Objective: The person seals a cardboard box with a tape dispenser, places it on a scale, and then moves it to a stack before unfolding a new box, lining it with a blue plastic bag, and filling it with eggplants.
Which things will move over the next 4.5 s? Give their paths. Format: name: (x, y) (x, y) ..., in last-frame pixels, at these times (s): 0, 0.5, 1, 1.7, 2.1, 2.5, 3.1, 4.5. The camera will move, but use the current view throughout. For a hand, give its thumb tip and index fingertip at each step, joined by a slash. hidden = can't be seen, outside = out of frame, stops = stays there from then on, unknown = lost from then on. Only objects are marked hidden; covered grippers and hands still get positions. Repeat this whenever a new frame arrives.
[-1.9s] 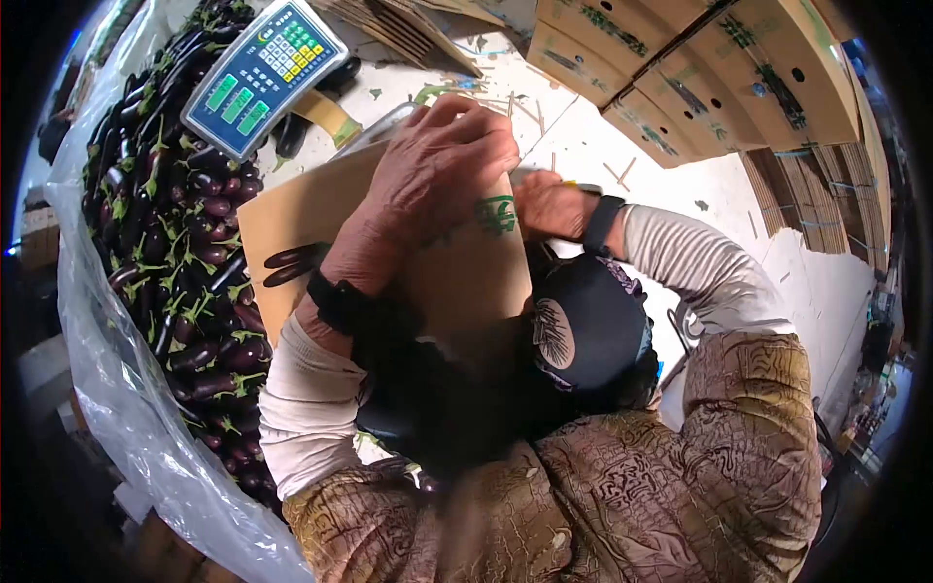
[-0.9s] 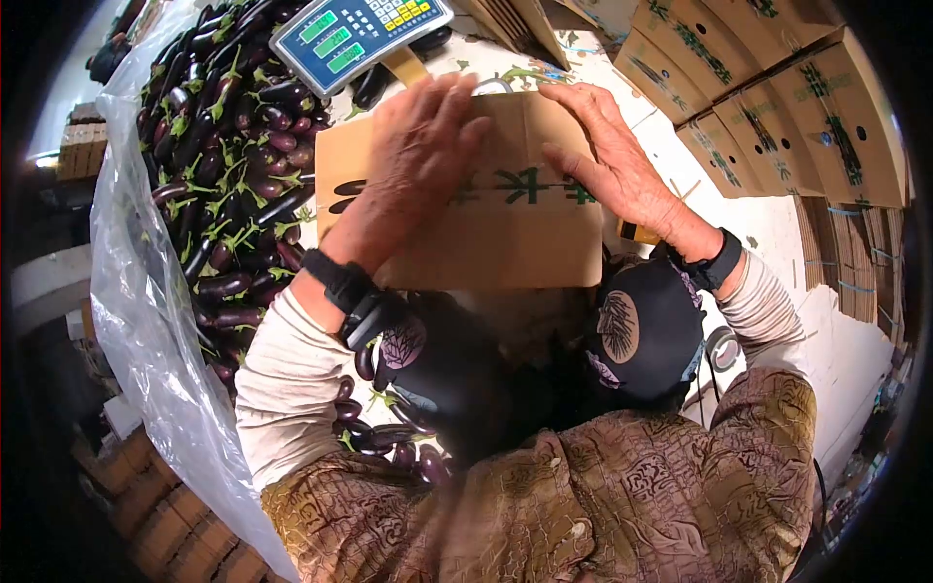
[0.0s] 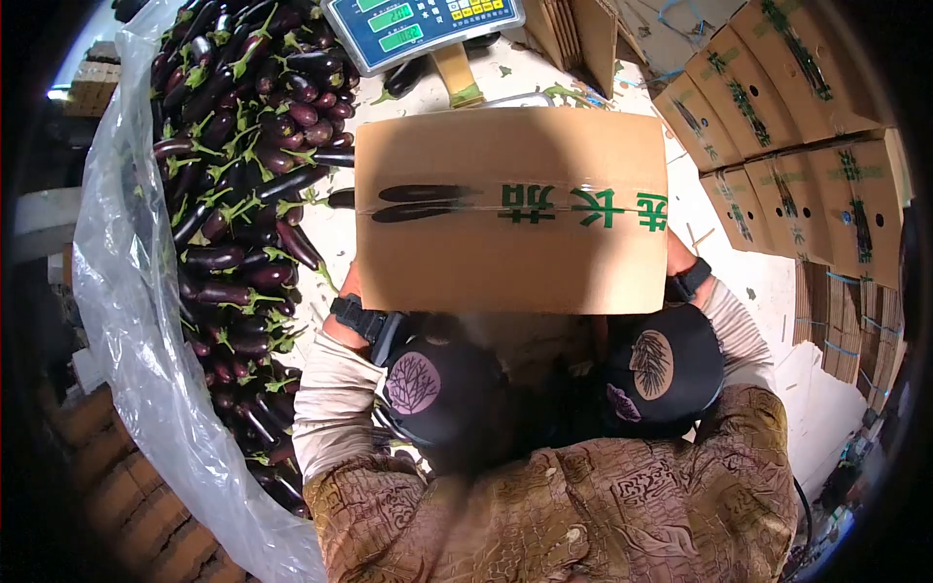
cardboard box with green print: (512, 210) (500, 224) (458, 255) (471, 293) (481, 264) (496, 247) (482, 246) (466, 221)
left hand: (363, 177)/(401, 166) (350, 159)/(359, 153) (265, 238)/(296, 224) (417, 269)/(383, 190) (400, 261)/(415, 228) (400, 257)/(409, 231) (437, 251)/(398, 226) (435, 437)/(421, 430)
right hand: (644, 173)/(612, 173) (600, 176)/(584, 194) (647, 132)/(610, 99) (517, 401)/(495, 390) (565, 211)/(585, 174) (615, 190)/(607, 190) (560, 199)/(572, 191) (577, 239)/(604, 232)

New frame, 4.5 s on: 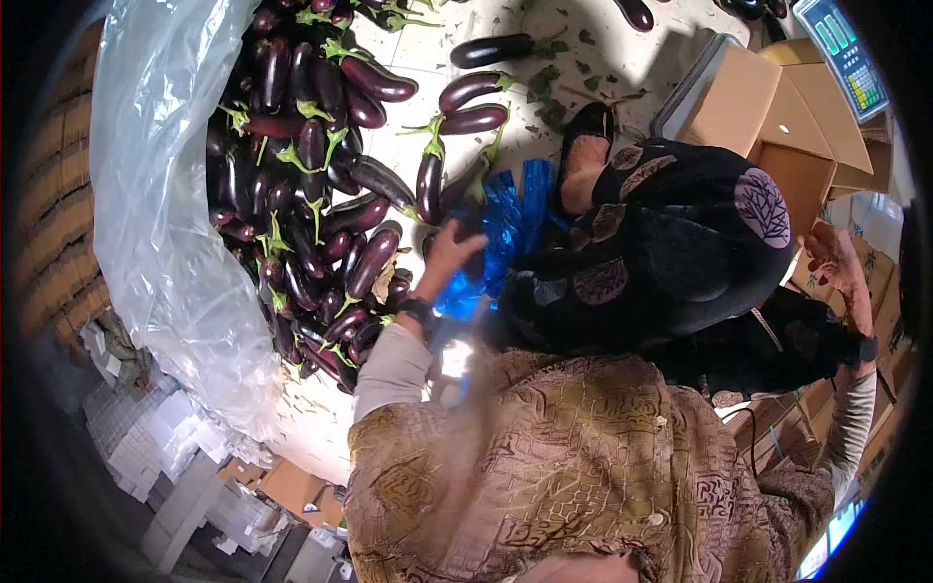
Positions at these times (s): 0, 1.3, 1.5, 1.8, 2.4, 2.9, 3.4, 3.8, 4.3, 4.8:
blue plastic bag: (469, 270) (466, 186) (573, 127) (863, 273) (892, 229) (884, 331) (875, 365) (860, 365) (860, 390) (857, 353)
left hand: (482, 241)/(458, 221) (434, 141)/(444, 144) (558, 60)/(571, 69) unknown
right hand: (801, 234)/(807, 249) (840, 199)/(826, 180) (816, 216)/(816, 155) unknown

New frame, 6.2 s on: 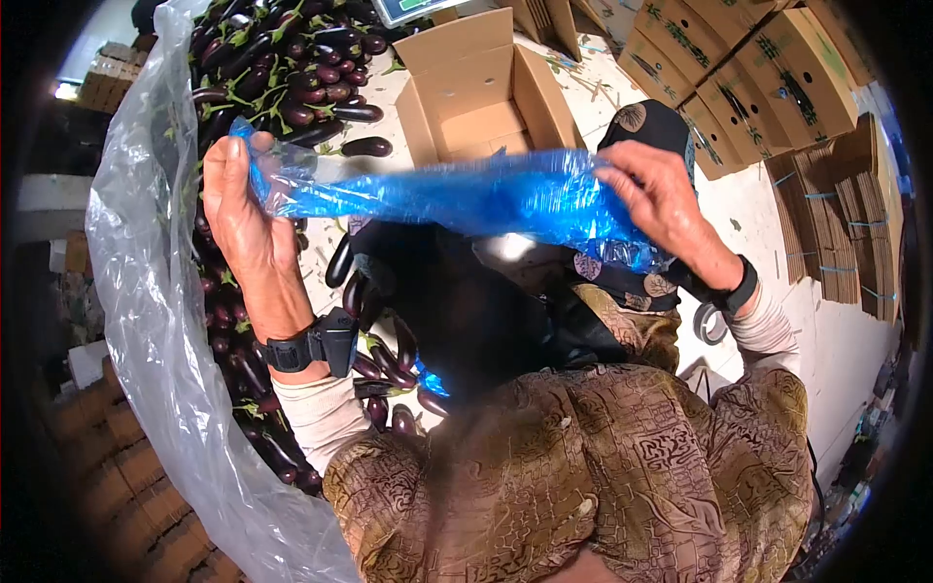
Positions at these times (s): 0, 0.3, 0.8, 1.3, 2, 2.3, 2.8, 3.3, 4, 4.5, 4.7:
blue plastic bag: (466, 197) (478, 163) (473, 161) (482, 146) (462, 89) (485, 105) (489, 92) (454, 70) (472, 114) (474, 131) (467, 126)
left hand: (233, 143)/(239, 141) (246, 137)/(252, 137) (247, 117)/(252, 118) (264, 129)/(266, 132) (301, 65)/(301, 70) (349, 106)/(346, 109) (331, 158)/(330, 158) (374, 135)/(369, 102) (447, 186)/(448, 162) (504, 301)/(506, 276) (490, 331)/(501, 292)
right hand: (602, 181)/(600, 157) (637, 90)/(618, 93) (566, 177)/(549, 133) (599, 46)/(595, 64) outside (534, 44)/(539, 48) (605, 28)/(601, 33) (570, 77)/(556, 67) (620, 156)/(620, 140) (623, 233)/(610, 219) (622, 259)/(616, 246)

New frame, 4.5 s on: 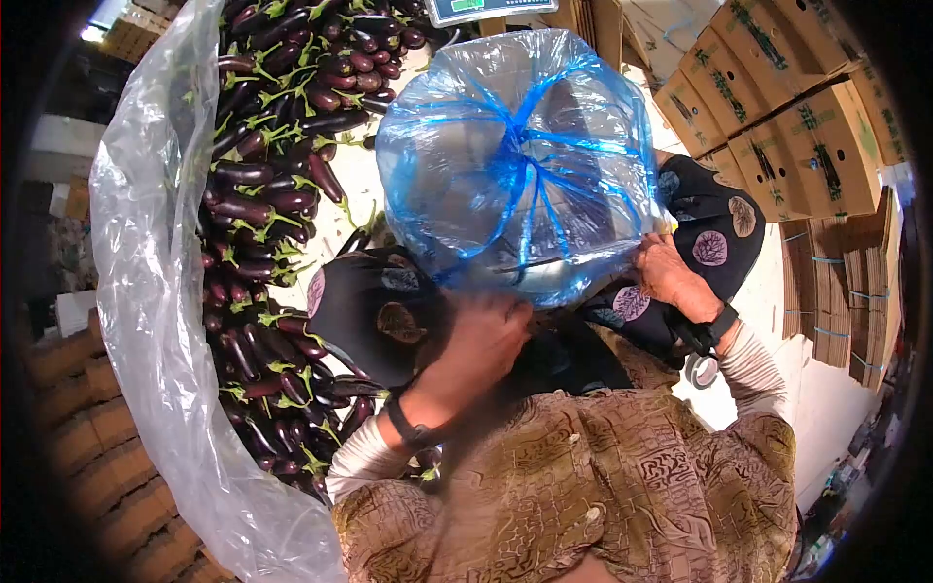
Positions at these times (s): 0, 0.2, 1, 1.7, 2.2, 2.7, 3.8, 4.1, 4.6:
blue plastic bag: (519, 160) (518, 158) (503, 140) (498, 136) (522, 147) (518, 133) (501, 126) (499, 121) (506, 136)
left hand: (520, 334)/(526, 310) (510, 370)/(526, 334) (436, 158)/(436, 155) (400, 114)/(407, 114) (456, 89)/(450, 59) (497, 107)/(503, 103) (409, 176)/(411, 168) (411, 335)/(413, 330) (326, 384)/(314, 385)
right hand: (640, 279)/(628, 262) (634, 302)/(629, 289) (537, 245)/(550, 235) (571, 229)/(563, 231) (583, 171)/(573, 165) (570, 200)/(570, 196) (515, 168)/(505, 177) (524, 171)/(514, 178) (525, 217)/(508, 225)

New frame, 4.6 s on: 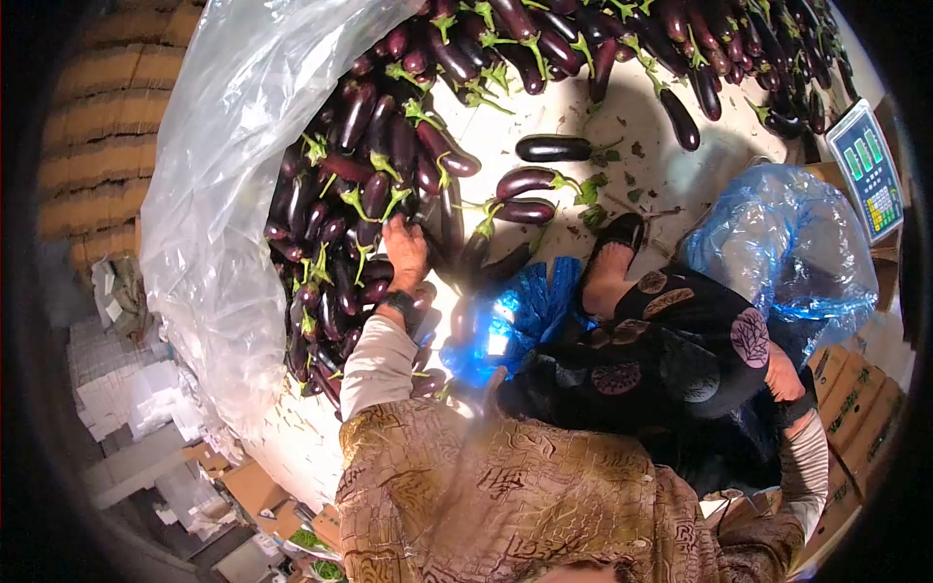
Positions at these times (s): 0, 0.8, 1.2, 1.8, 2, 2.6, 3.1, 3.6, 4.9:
purple eggplant: (404, 227) (541, 134) (844, 261) (818, 347) (786, 295) hidden hidden hidden (777, 269)
purple eggplant: (509, 3) (509, 3) (509, 3) (509, 3) (509, 3) (509, 3) outside (697, 102) (778, 308)
left hand: (415, 228)/(402, 216) (510, 197)/(521, 206) (770, 356)/(780, 351) (700, 218)/(703, 218) (639, 187)/(643, 187) (551, 63)/(534, 56) (542, 22)/(542, 33) (645, 125)/(663, 152) (671, 234)/(672, 229)
right hand: (740, 354)/(725, 340) (780, 332)/(775, 318) (893, 309)/(854, 215) (844, 341)/(822, 336) (798, 282)/(782, 293) (736, 274)/(731, 266) (777, 321)/(777, 299) (804, 286)/(807, 260) (784, 288)/(782, 299)

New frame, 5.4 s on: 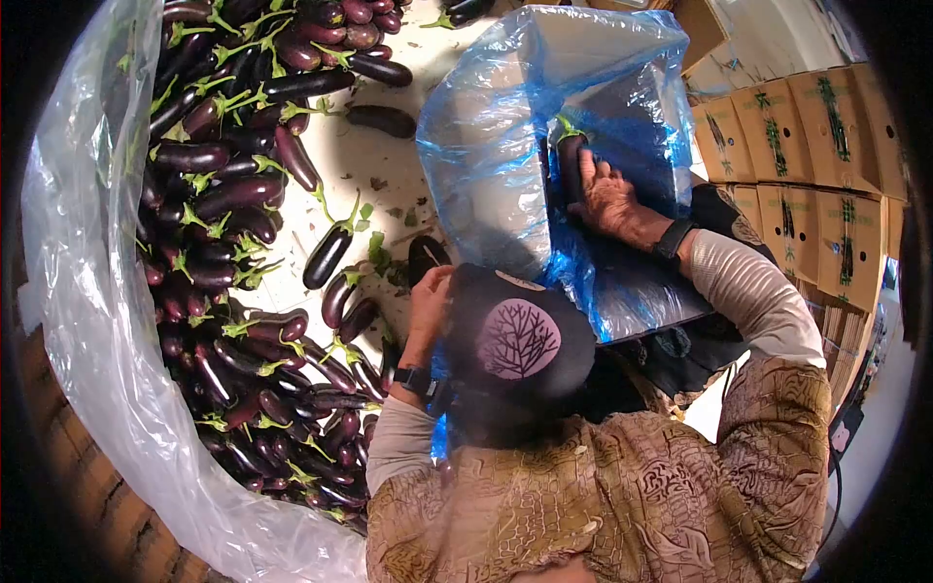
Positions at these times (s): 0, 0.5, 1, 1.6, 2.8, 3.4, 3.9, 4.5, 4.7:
dark purple eggplant: (327, 255) (327, 255) (329, 251) (327, 211) (586, 207) (613, 248) (373, 473) (344, 373) (357, 360)
left hand: (451, 277)/(454, 270) (413, 285)/(409, 275) (345, 254)/(323, 232) (284, 209)/(275, 174) (414, 286)/(414, 275) (415, 361)/(411, 351) (348, 445)/(321, 377) (348, 369)/(333, 362) (365, 357)/(343, 358)
right hand: (568, 200)/(581, 172) (569, 183)/(571, 169) (542, 204)/(546, 160) (564, 187)/(561, 176) (575, 214)/(581, 183) (599, 234)/(603, 179) (417, 497)/(357, 371) (453, 393)/(444, 355) (535, 307)/(529, 292)

